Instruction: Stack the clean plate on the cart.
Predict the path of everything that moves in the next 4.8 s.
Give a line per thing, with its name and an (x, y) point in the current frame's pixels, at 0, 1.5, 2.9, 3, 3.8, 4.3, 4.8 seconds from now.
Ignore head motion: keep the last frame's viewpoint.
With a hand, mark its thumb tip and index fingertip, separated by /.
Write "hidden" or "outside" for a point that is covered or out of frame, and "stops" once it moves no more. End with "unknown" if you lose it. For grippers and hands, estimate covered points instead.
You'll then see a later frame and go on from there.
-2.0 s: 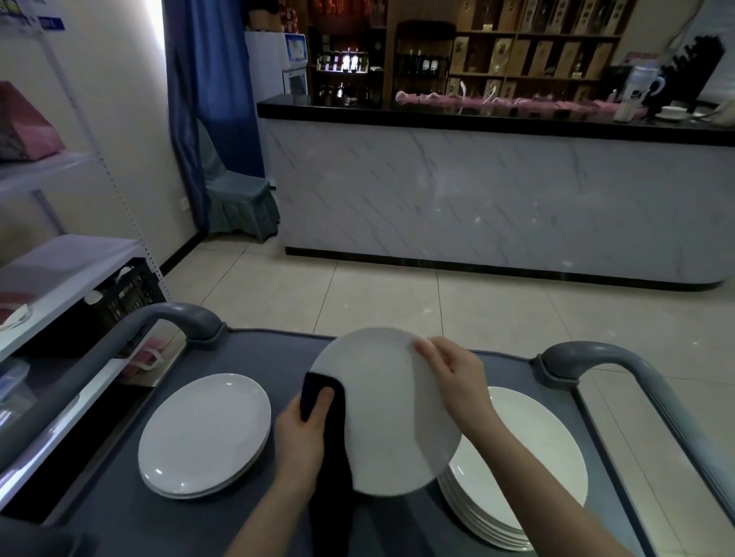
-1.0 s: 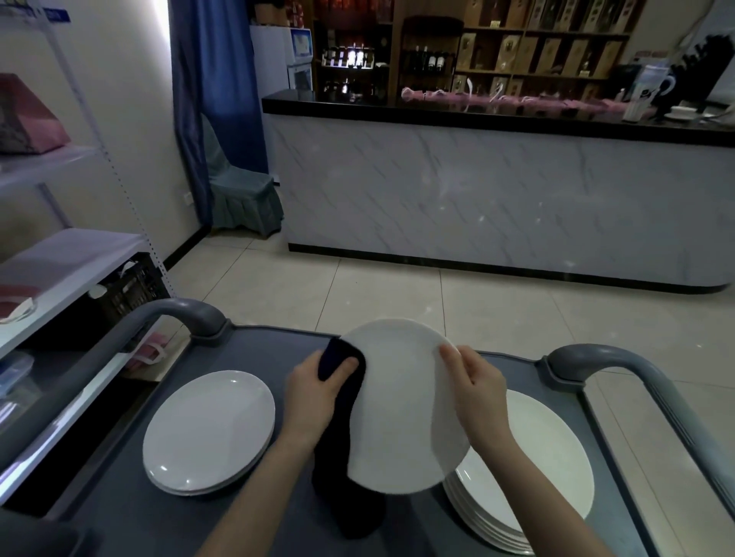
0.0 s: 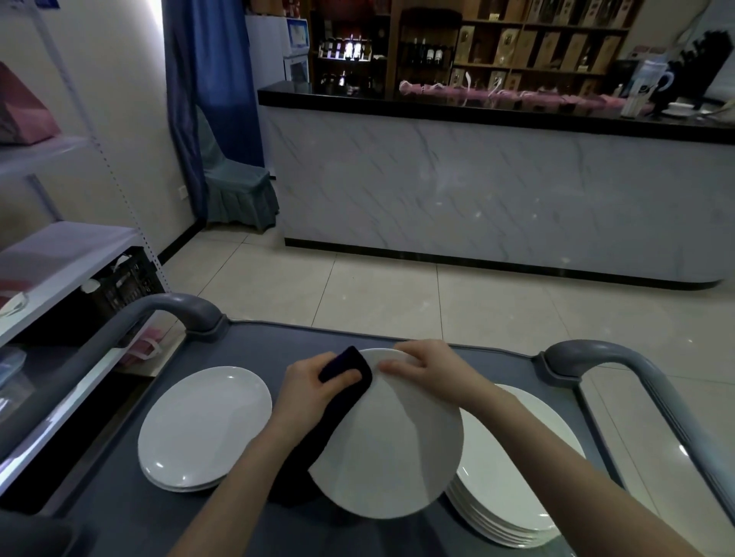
white round plate: (385, 433) (351, 372) (417, 375) (413, 380) (409, 380) (418, 378) (423, 383)
dark navy cloth: (322, 425) (343, 450) (371, 389) (362, 379) (353, 367) (366, 399) (367, 400)
left hand: (360, 371)/(345, 382) (297, 382)/(308, 398) (423, 397)/(436, 359) (413, 371)/(421, 335) (404, 355)/(404, 320) (419, 417)/(427, 375) (414, 377)/(402, 331)
right hand: (376, 361)/(387, 375) (396, 393)/(407, 351) (456, 364)/(432, 365) (448, 369)/(426, 366) (448, 368)/(425, 365) (463, 369)/(436, 368) (459, 371)/(436, 369)

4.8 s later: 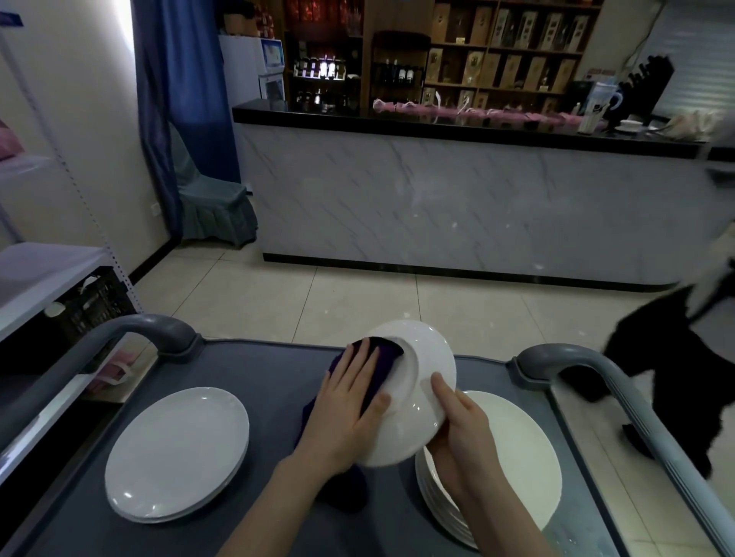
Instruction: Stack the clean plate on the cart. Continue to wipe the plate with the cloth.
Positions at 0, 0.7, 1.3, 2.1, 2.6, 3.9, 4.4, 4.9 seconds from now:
white round plate: (394, 393) (404, 382) (394, 383) (203, 437) (179, 440) (178, 448) stops
white round plate: (494, 463) (494, 463) (494, 463) (494, 463) (494, 463) (494, 463) (494, 463) (478, 461)
dark navy cloth: (342, 413) (321, 425) (339, 470) (331, 458) stops
left hand: (388, 388)/(376, 343) (381, 403)/(368, 356) (349, 408)/(348, 392) (141, 463)/(142, 444) (114, 471)/(114, 446) (286, 412)/(293, 404) (441, 450)/(434, 429) (432, 467)/(430, 438)
right hand: (430, 380)/(409, 379) (439, 376)/(418, 373) (419, 376)/(401, 375) (207, 500)/(181, 461) (236, 439)/(234, 416) (366, 400)/(362, 393) (534, 453)/(542, 431) (535, 471)/(548, 445)

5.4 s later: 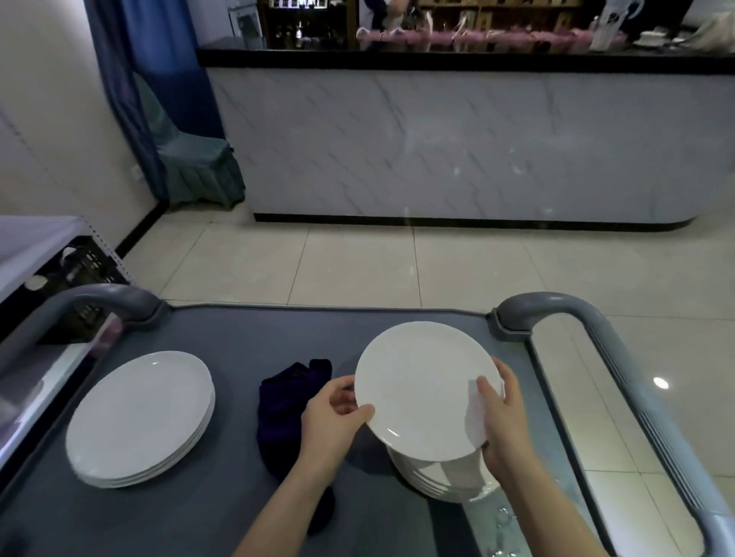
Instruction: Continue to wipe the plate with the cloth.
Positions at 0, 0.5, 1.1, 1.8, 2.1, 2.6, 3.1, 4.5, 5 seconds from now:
white round plate: (428, 390) (411, 404) (364, 403) (351, 379) (356, 377) (364, 363) (366, 377) (348, 387) (335, 378)
dark navy cloth: (289, 425) (299, 439) (272, 406) (309, 405) (317, 414) (310, 405) (303, 421) (295, 435) (294, 436)
left hand: (370, 409)/(360, 380) (323, 382)/(317, 354) (272, 327)/(276, 323) (323, 387)/(350, 378) (332, 443)/(359, 406) (361, 427)/(375, 398) (334, 373)/(335, 330) (348, 363)/(352, 321) (355, 402)/(357, 350)
right hand: (479, 378)/(484, 361) (471, 380)/(465, 368) (418, 362)/(408, 354) (406, 346)/(396, 333) (415, 346)/(402, 336) (426, 343)/(415, 326) (424, 347)/(410, 331) (406, 358)/(395, 340) (395, 346)/(383, 329)

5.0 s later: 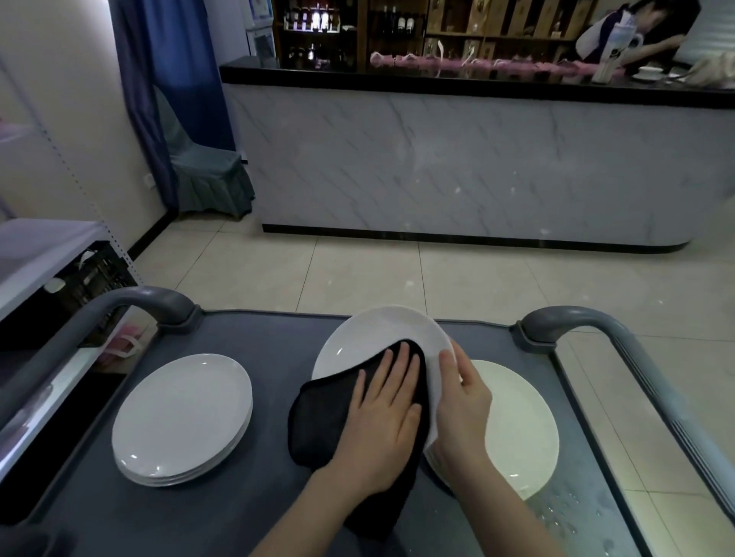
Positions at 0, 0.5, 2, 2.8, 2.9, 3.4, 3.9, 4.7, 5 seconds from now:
white round plate: (385, 381) (394, 422) (385, 397) (391, 412) (395, 426) (387, 409) (377, 372) (376, 402) (390, 423)
dark navy cloth: (354, 434) (348, 445) (332, 443) (319, 443) (326, 445) (319, 449) (324, 451) (309, 459) (308, 453)
left hand: (412, 403)/(412, 354) (367, 350)/(360, 353) (318, 358)/(313, 384) (333, 357)/(323, 374) (356, 360)/(345, 371) (312, 357)/(327, 360) (315, 348)/(321, 359) (312, 363)/(313, 377) (342, 361)/(324, 374)
right hand: (447, 351)/(438, 335) (409, 361)/(396, 348) (421, 351)/(419, 347) (414, 346)/(407, 360) (394, 355)/(393, 368) (437, 345)/(422, 354) (448, 322)/(432, 338) (412, 342)/(409, 358) (391, 352)/(403, 373)

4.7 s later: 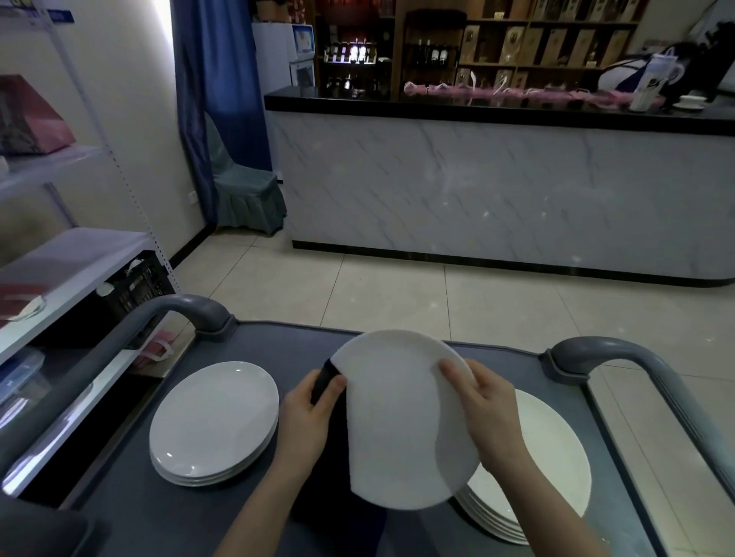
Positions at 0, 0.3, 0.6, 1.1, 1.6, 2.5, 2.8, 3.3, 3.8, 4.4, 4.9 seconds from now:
white round plate: (402, 419) (415, 441) (404, 407) (410, 444) (410, 424) (414, 438) (395, 397) (411, 423) (412, 434) (412, 403) (392, 386)
dark navy cloth: (334, 471) (333, 465) (337, 463) (330, 456) (334, 461) (329, 457) (341, 466) (339, 451) (328, 455) (336, 451) (352, 461)
left hand: (340, 376)/(341, 390) (370, 376)/(352, 387) (345, 356)/(344, 375) (375, 375)/(362, 388) (354, 373)/(345, 387) (373, 376)/(356, 393) (334, 369)/(333, 399) (368, 361)/(356, 375) (374, 372)/(361, 385) (356, 359)/(339, 379) (333, 371)/(339, 396)
right hand: (440, 362)/(436, 377) (419, 370)/(430, 392) (441, 347)/(444, 376) (401, 369)/(411, 389) (435, 362)/(440, 386) (394, 365)/(414, 381) (442, 346)/(436, 365) (426, 354)/(426, 372) (399, 367)/(414, 381) (440, 345)/(440, 361) (447, 355)/(443, 386)

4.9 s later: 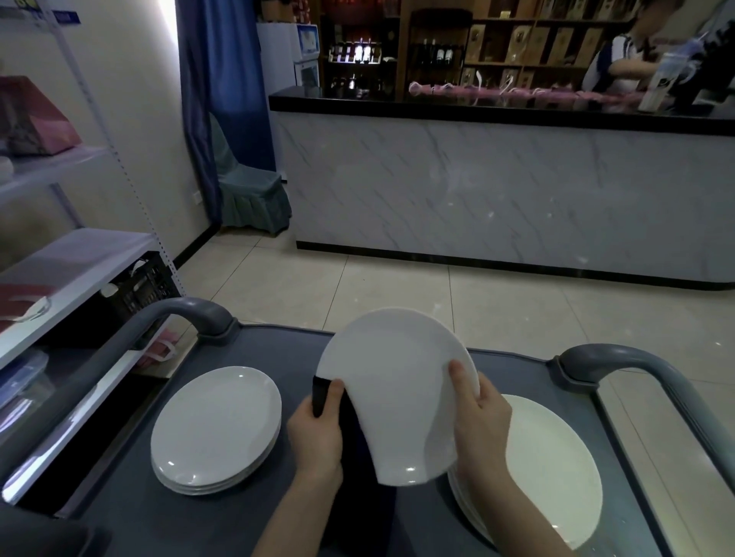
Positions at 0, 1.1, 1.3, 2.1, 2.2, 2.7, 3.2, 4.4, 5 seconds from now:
white round plate: (397, 396) (410, 449) (395, 392) (402, 423) (397, 388) (383, 381) (398, 378) (438, 362) (439, 363)
dark navy cloth: (356, 473) (336, 466) (352, 476) (336, 476) (358, 482) (358, 486) (352, 466) (371, 462) (375, 464)
left hand: (337, 380)/(343, 405) (372, 380)/(350, 396) (336, 376)/(338, 407) (340, 370)/(334, 396) (337, 379)/(342, 404) (315, 380)/(326, 411) (321, 359)/(339, 374) (404, 395)/(392, 346) (408, 397)/(397, 350)
right hand: (454, 365)/(450, 398) (409, 377)/(416, 398) (449, 351)/(450, 388) (428, 356)/(432, 377) (451, 353)/(443, 376) (405, 448)/(404, 388) (408, 415)/(387, 389) (474, 365)/(457, 352) (476, 366)/(458, 354)

